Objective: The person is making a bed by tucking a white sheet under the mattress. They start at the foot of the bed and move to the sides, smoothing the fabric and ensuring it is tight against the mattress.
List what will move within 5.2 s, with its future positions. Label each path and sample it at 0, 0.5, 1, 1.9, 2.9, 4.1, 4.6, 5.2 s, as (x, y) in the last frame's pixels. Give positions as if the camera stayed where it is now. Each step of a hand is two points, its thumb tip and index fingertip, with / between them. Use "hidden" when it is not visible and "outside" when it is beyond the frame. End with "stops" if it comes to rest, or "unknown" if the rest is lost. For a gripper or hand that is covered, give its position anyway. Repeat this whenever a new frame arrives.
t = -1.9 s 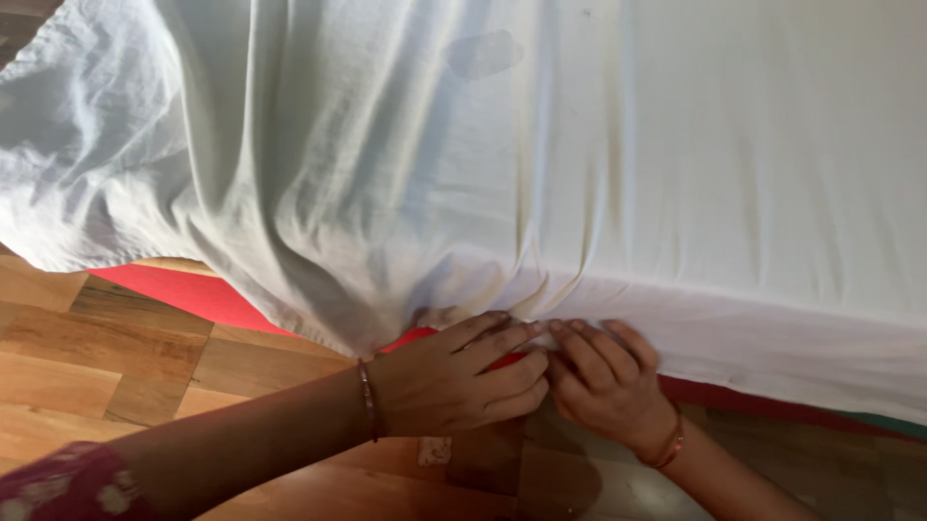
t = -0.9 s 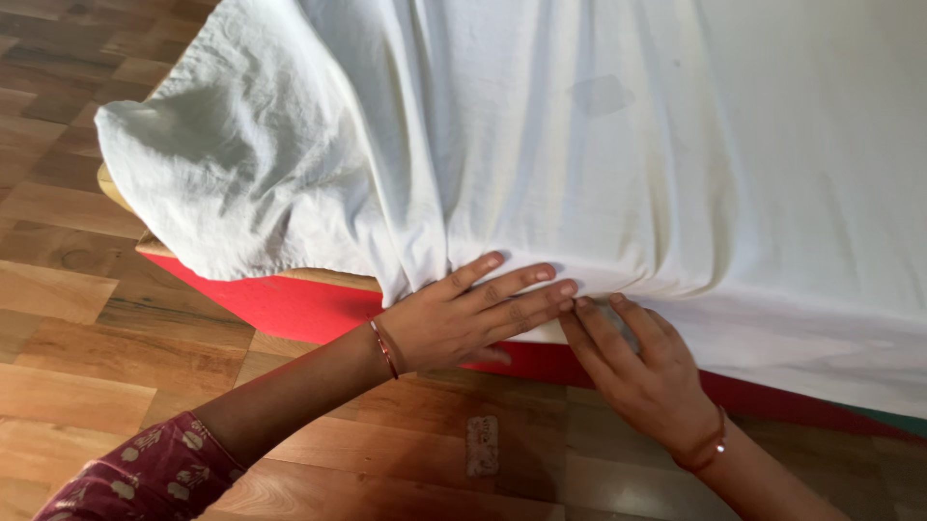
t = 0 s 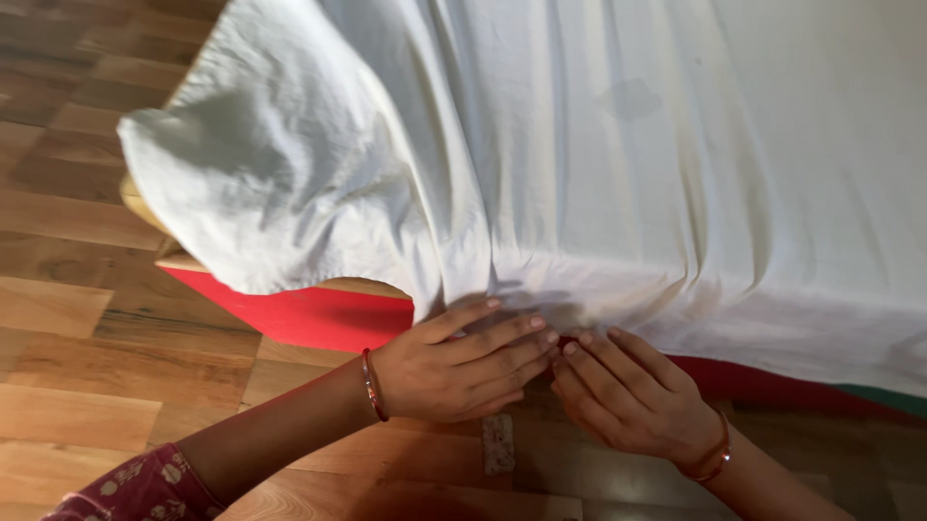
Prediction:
white bed sheet: (608, 159) (600, 153) (600, 151) (530, 145) (507, 145) (511, 138) (532, 127) (410, 108)
left hand: (521, 390)/(545, 349) (493, 312)/(535, 297) (478, 338)/(515, 321) (415, 365)/(388, 351) (336, 276)/(335, 228) (310, 272)/(309, 234) (320, 242)/(298, 208) (239, 242)/(239, 227)
right hand: (561, 384)/(559, 362) (540, 346)/(521, 305) (542, 350)/(520, 315) (467, 342)/(464, 343) (394, 331)/(357, 299) (372, 320)/(331, 279) (377, 327)/(332, 286) (306, 287)/(295, 273)

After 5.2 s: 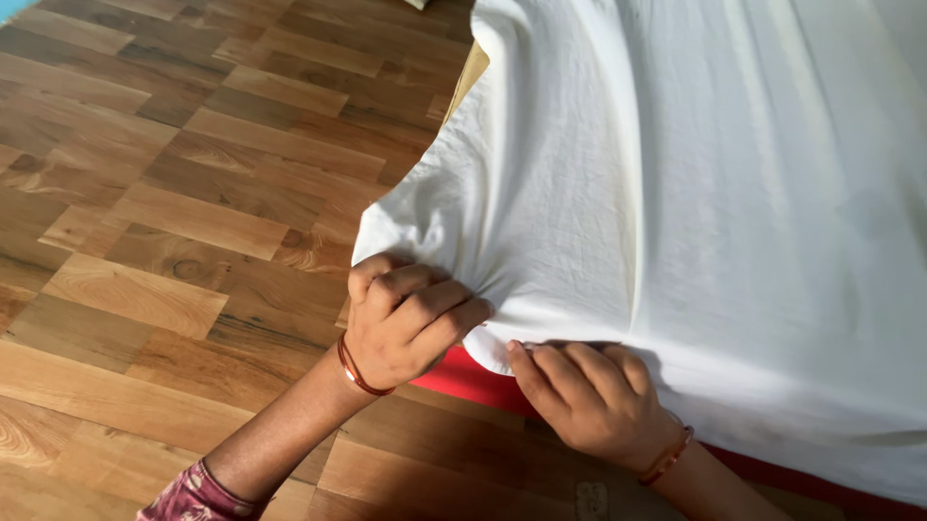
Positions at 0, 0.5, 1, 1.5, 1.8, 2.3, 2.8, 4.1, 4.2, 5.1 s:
white bed sheet: (695, 210) (700, 225) (692, 228) (705, 226) (716, 231) (705, 236) (696, 235) (681, 238) (675, 235) (687, 238)
left hand: (475, 312)/(486, 301) (380, 338)/(382, 312) (465, 355)/(493, 343) (440, 356)/(455, 342) (440, 339)/(446, 323) (560, 437)/(610, 436) (620, 439)/(642, 418) (665, 478)/(721, 420) (644, 436)/(709, 406) (614, 429)/(681, 420)
right hand: (523, 362)/(518, 347) (505, 425)/(486, 407) (545, 428)/(537, 408) (595, 411)/(591, 395) (596, 407)/(581, 388) (716, 449)/(704, 421) (730, 463)/(723, 445) (718, 460)/(744, 420) (726, 438)/(734, 398) (669, 460)/(685, 421)

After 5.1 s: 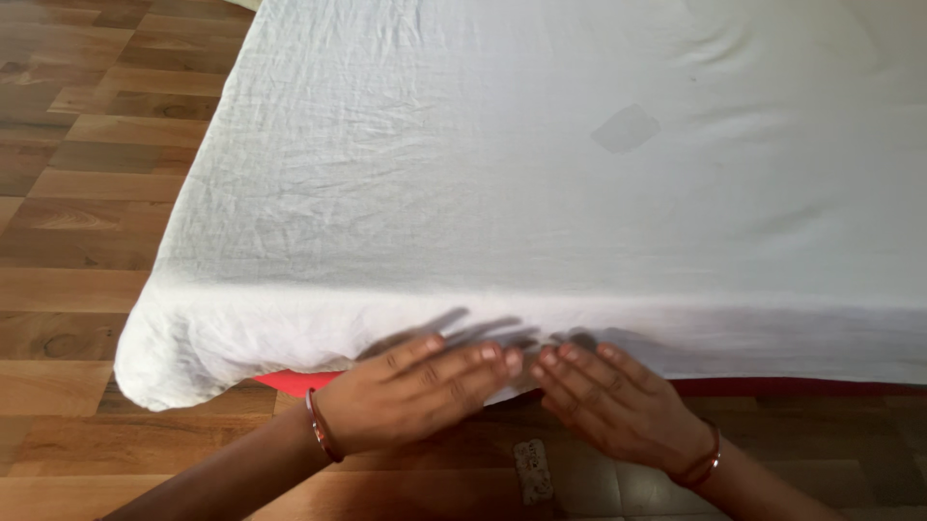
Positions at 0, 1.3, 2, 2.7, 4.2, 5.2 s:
white bed sheet: (550, 188) (674, 217) stops
left hand: (474, 389)/(516, 364) (522, 259)/(541, 199) (553, 319)/(562, 224) (446, 158)/(453, 111) outside outside
right hand: (541, 403)/(535, 363) (619, 247)/(603, 146) (625, 274)/(601, 196) (468, 187)/(505, 105) outside outside

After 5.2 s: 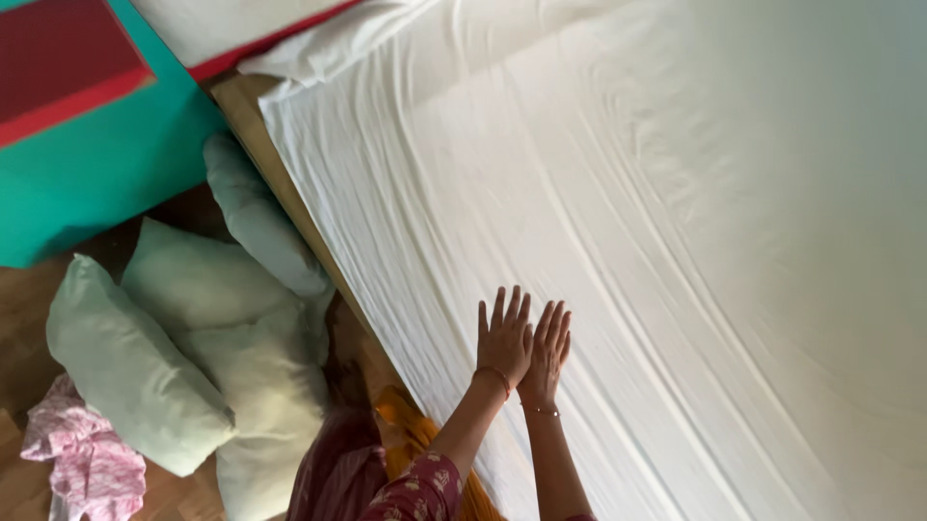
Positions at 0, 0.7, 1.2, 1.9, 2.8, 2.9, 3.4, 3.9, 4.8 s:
white bed sheet: (652, 239) (652, 239) (652, 239) (652, 239) (439, 93) (438, 98) (445, 107) (447, 104) (438, 119)
left hand: (530, 328)/(527, 294) (448, 209)/(446, 184) (406, 295)/(405, 287) (274, 188)/(270, 186) (276, 89)/(264, 93) (258, 87)/(258, 100) (248, 74)/(242, 86) (234, 85)/(230, 99) (244, 119)/(236, 127)
right hand: (513, 330)/(554, 301) (447, 197)/(480, 176) (440, 180)/(465, 168) (423, 177)/(445, 162) (294, 170)/(301, 161) (296, 173)/(299, 162) (288, 174)/(287, 163) (274, 177)/(273, 166) (302, 205)/(301, 190)

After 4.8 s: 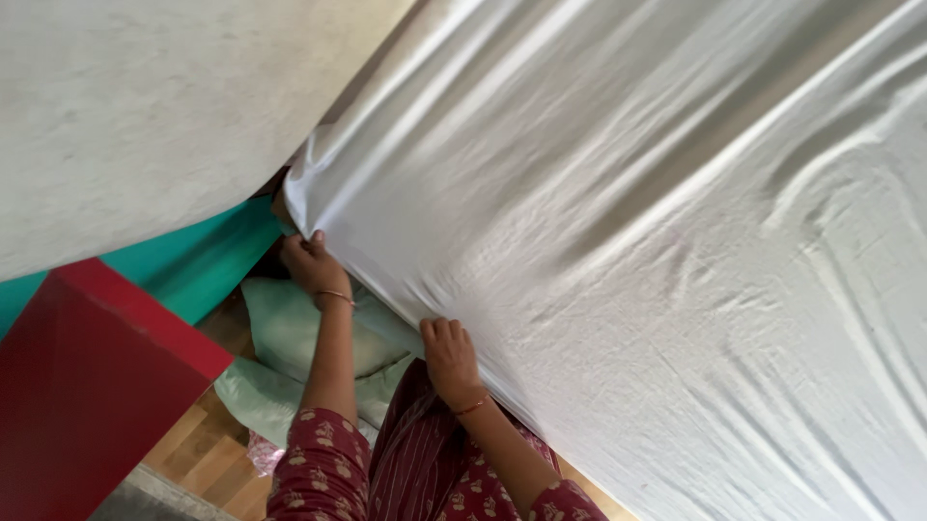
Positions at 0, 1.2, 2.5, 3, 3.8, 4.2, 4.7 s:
white bed sheet: (645, 239) (817, 279) (683, 194) stops
left hand: (314, 228)/(308, 237) (520, 343)/(540, 318) (419, 262)/(399, 228) (420, 262)/(397, 228) (424, 260)/(401, 226) (425, 258)/(406, 225) (423, 267)/(409, 224)
right hand: (435, 344)/(426, 323) (539, 386)/(544, 373) (484, 282)/(501, 238) (485, 277)/(499, 234) (486, 274)/(495, 223) (456, 213)/(463, 169) (441, 208)/(440, 149)

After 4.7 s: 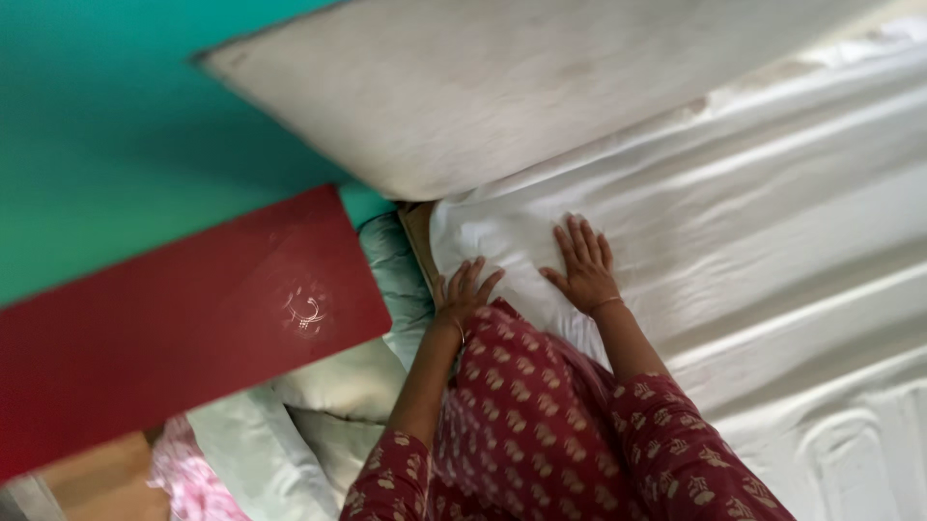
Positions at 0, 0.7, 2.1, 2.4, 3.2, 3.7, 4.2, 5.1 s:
white bed sheet: (753, 282) (720, 238) (704, 228) (719, 220) (727, 213) (724, 216) (721, 213) (715, 228)
left hand: (497, 311)/(501, 270) (447, 227)/(428, 220) (436, 222)/(410, 213) (445, 230)/(419, 221) (444, 196)/(411, 193) (443, 189)/(409, 191) (420, 193)/(416, 196) (431, 191)/(407, 200)
right hand: (542, 267)/(559, 223) (506, 193)/(496, 179) (465, 212)/(457, 203) (460, 205)/(454, 205) (495, 202)/(493, 189) (484, 214)/(481, 199) (475, 212)/(481, 210) (450, 189)/(458, 186)

